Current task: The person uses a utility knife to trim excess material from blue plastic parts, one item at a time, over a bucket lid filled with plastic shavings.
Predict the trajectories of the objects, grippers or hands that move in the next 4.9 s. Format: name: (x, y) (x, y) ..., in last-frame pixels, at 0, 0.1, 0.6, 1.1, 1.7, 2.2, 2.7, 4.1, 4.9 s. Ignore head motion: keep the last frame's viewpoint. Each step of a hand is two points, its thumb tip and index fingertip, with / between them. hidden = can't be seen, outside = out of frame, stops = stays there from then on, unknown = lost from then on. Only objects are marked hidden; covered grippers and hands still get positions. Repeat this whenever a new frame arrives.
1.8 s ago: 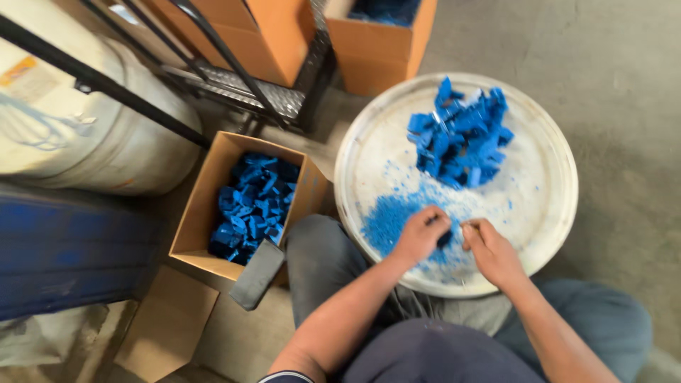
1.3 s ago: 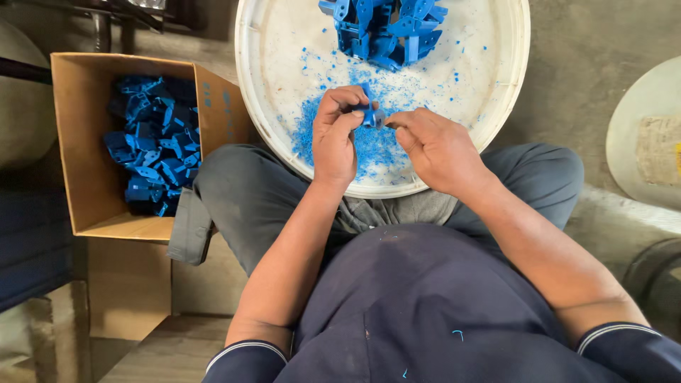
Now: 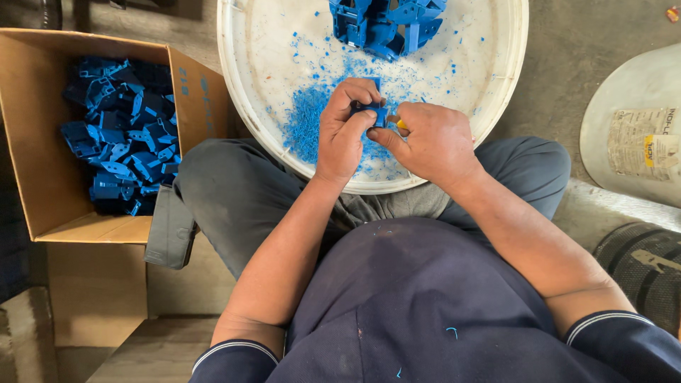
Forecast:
blue plastic part: (371, 106) (372, 106) (376, 118) (377, 126) stops
left hand: (369, 119)/(367, 107) (369, 118)/(368, 106) (365, 96)/(369, 101) (373, 94)/(372, 111) (376, 95)/(373, 113) (379, 93)/(373, 113) (379, 95)/(374, 114) (375, 91)/(371, 111) (373, 88)/(370, 107)
right hand: (371, 139)/(404, 132) (371, 137)/(405, 134) (374, 139)/(401, 122) (371, 158)/(401, 125) (368, 159)/(402, 125) (367, 165)/(402, 124) (366, 163)/(400, 123) (362, 159)/(392, 136) (364, 156)/(391, 125)

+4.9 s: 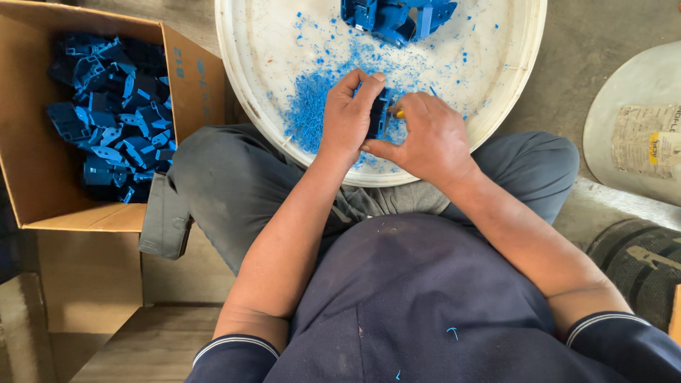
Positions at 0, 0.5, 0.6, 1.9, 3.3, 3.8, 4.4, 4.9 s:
blue plastic part: (380, 114) (378, 112) (377, 112) (375, 100) (375, 111) (376, 109) stops
yellow utility knife: (400, 114) (396, 121) (395, 123) (404, 117) (395, 90) (391, 130) (406, 114) (404, 114)
left hand: (379, 75)/(376, 96) (377, 75)/(372, 95) (377, 74)/(372, 94) (350, 74)/(356, 78) (368, 72)/(369, 89) (369, 72)/(367, 90) (363, 68)/(362, 87) (364, 68)/(364, 87)
right hand: (368, 147)/(397, 115) (365, 148)/(395, 120) (363, 147)/(394, 122) (373, 123)/(402, 124) (395, 88)/(412, 86) (395, 127)/(405, 126) (374, 138)/(396, 110) (373, 135)/(397, 113)

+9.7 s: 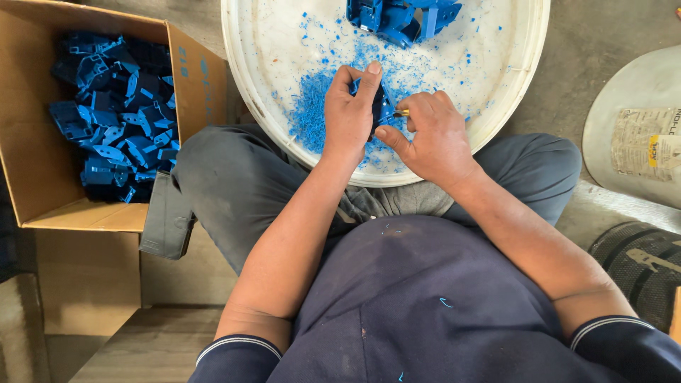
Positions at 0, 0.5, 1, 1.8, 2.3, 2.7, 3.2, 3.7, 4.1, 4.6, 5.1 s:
yellow utility knife: (404, 113) (402, 115) (401, 116) (420, 114) (412, 129) (411, 121) (427, 112) (425, 116) (418, 127) (421, 118) (429, 108)
left hand: (375, 66)/(373, 87) (377, 65)/(371, 87) (377, 67)/(369, 89) (382, 71)/(372, 96) (382, 72)/(371, 94) (389, 76)/(378, 99) (383, 69)/(375, 93) (383, 75)/(374, 96) (380, 70)/(372, 93) (370, 68)/(369, 86) (373, 73)/(368, 90)
right hand: (375, 136)/(400, 110) (375, 134)/(399, 115) (375, 132)/(399, 114) (373, 142)/(402, 116) (377, 145)/(406, 133) (393, 130)/(391, 124) (404, 125)/(415, 120) (378, 146)/(405, 120) (380, 146)/(410, 132) (383, 133)/(404, 98) (400, 117)/(403, 98)

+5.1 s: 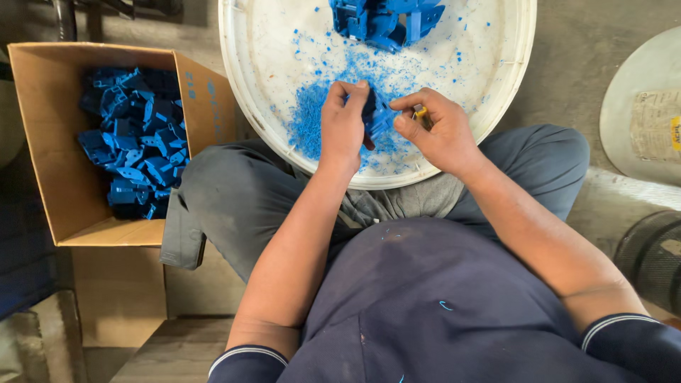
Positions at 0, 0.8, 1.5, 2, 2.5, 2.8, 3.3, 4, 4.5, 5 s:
blue plastic part: (377, 113) (361, 96) (345, 81) (343, 79) (350, 79) (350, 78) (348, 78) (354, 71) (353, 84) (354, 89)
yellow utility knife: (420, 113) (423, 167) (375, 113) (362, 122) (372, 110) (370, 115) (381, 116) (381, 94) (376, 117) (375, 120)
left hand: (364, 84)/(361, 100) (341, 73)/(349, 84) (341, 57)/(331, 63) (335, 58)/(324, 63) (340, 60)/(334, 63) (340, 57)/(334, 62) (339, 58)/(332, 56) (345, 45)/(340, 46) (345, 63)/(337, 70) (347, 66)/(334, 73)
right hand: (392, 124)/(394, 106) (418, 146)/(401, 134) (385, 130)/(368, 114) (370, 138)/(349, 129) (381, 130)/(373, 104) (377, 134)/(371, 104) (385, 134)/(379, 104) (391, 113)/(380, 81) (383, 131)/(368, 104) (384, 136)/(370, 108)

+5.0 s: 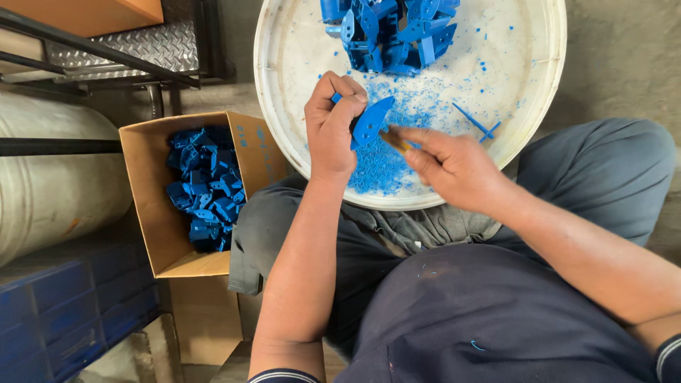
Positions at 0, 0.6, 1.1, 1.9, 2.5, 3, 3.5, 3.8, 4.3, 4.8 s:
blue plastic part: (369, 119) (357, 104) (393, 122) (397, 134) (397, 129) (394, 125) (394, 126) (393, 125) (395, 127) (397, 130)
yellow utility knife: (398, 143) (414, 126) (428, 102) (421, 146) (417, 145) (418, 139) (415, 128) (415, 123) (428, 133) (425, 135)
left hand: (359, 100)/(349, 109) (340, 85)/(340, 91) (410, 139)/(401, 100) (415, 170)/(415, 124) (422, 160)/(414, 120) (427, 151)/(410, 115) (435, 138)/(404, 107) (436, 134)/(399, 103) (430, 154)/(409, 108) (429, 157)/(411, 111)
right hand: (408, 156)/(392, 132) (407, 143)/(410, 124) (425, 123)/(417, 110) (425, 154)/(428, 141) (433, 154)/(427, 139) (436, 149)/(426, 134) (436, 143)/(423, 121) (436, 138)/(421, 117) (433, 145)/(427, 130) (430, 146)/(428, 131)

